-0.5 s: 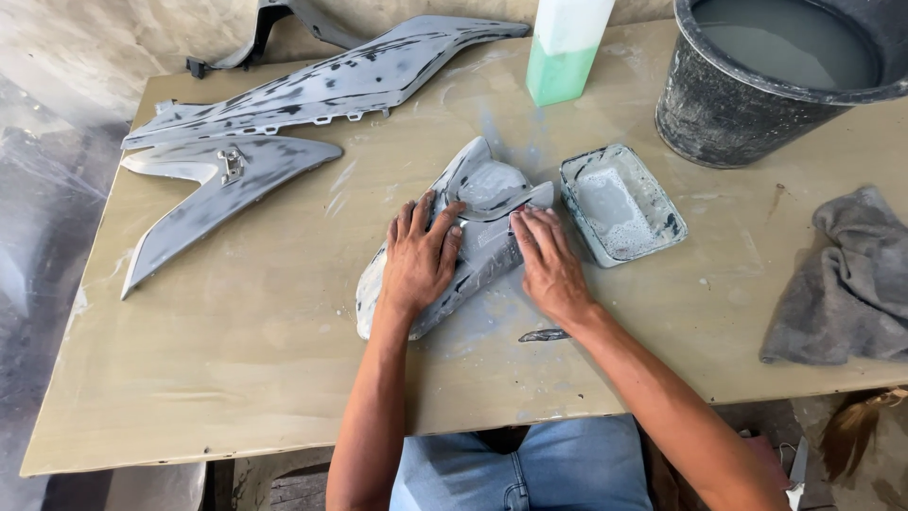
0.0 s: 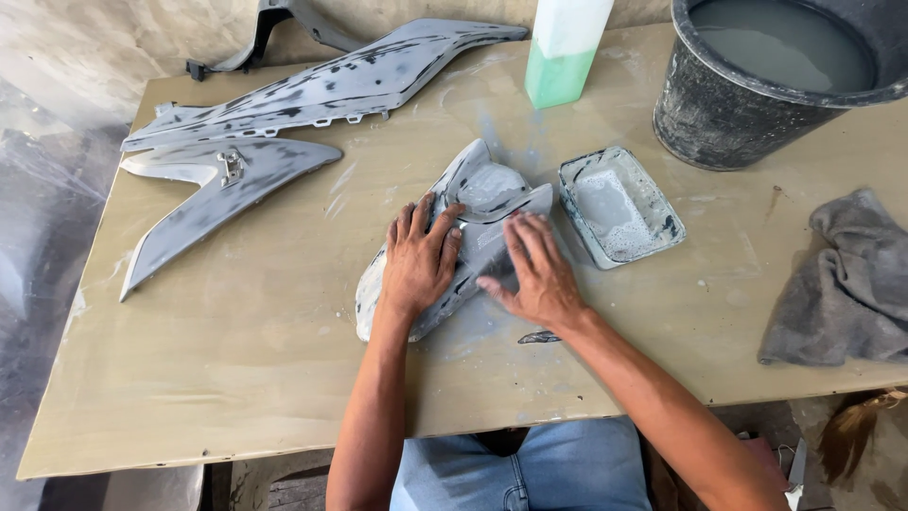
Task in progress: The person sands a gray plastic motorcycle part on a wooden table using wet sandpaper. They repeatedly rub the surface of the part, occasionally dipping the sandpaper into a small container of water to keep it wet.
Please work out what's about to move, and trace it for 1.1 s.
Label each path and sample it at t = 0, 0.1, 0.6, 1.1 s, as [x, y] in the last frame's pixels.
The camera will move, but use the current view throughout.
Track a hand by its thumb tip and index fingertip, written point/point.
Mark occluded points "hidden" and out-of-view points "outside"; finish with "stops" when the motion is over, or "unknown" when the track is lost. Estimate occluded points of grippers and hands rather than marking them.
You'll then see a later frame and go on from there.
small piece of wet sandpaper: [524, 223] [499, 232] [501, 231] [514, 226]
right hand: [479, 281]/[504, 221] [464, 297]/[481, 237] [475, 296]/[483, 237] [488, 278]/[496, 227]

